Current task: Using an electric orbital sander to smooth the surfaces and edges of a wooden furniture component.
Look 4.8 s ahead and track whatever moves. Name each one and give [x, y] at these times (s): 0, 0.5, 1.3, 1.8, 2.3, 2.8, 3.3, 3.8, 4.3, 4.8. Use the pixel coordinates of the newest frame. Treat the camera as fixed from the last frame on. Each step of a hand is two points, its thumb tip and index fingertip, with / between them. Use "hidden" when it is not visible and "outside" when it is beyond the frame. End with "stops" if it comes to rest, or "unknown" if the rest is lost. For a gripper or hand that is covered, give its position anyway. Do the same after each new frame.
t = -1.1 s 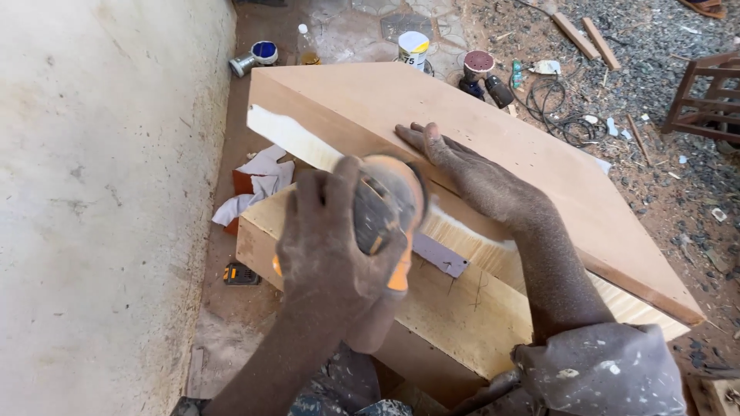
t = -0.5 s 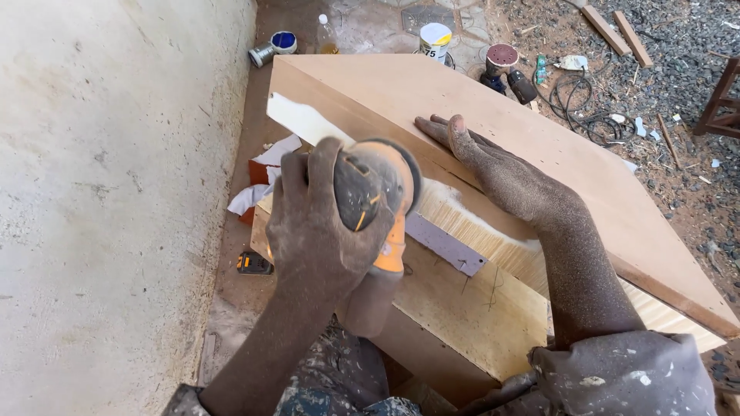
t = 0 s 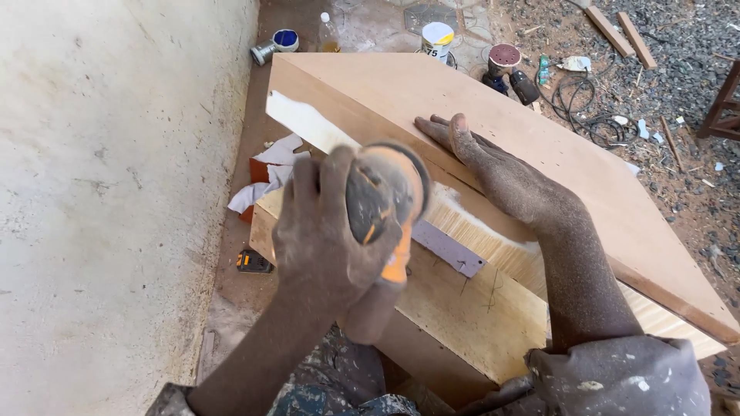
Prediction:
orange and black orbital sander: [382, 208] [380, 215] [387, 206] [388, 208] [378, 208] [372, 190] [394, 216] [381, 190] [382, 204] [383, 201]
left hand: [389, 212]/[345, 151] [403, 205]/[345, 158] [393, 222]/[364, 159] [390, 234]/[358, 155] [387, 215]/[354, 155] [395, 191]/[342, 137] [405, 218]/[368, 155] [405, 185]/[350, 134] [398, 196]/[350, 142] [406, 196]/[351, 139]
right hand: [454, 123]/[418, 123] [456, 124]/[419, 122] [454, 124]/[418, 123] [458, 123]/[417, 123] [454, 124]/[416, 123] [456, 125]/[418, 124] [456, 122]/[417, 121] [455, 118]/[416, 123] [460, 117]/[415, 127] [471, 121]/[421, 125]

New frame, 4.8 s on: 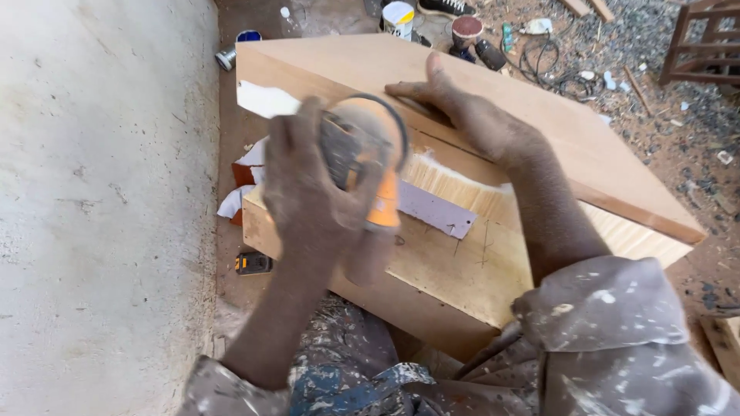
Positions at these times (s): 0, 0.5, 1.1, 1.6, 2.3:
orange and black orbital sander: [361, 159] [359, 164] [410, 213] [367, 174] [266, 229]
angular wooden furniture component with white-patched side: [460, 132] [442, 118] [451, 117] [462, 128] [467, 151]
left hand: [382, 152]/[321, 102] [378, 184]/[333, 125] [450, 234]/[408, 182] [385, 185]/[342, 130] [270, 214]/[209, 181]
right hand: [433, 72]/[388, 89] [447, 49]/[392, 87] [432, 77]/[399, 88] [438, 75]/[401, 83] [364, 179]/[353, 121]

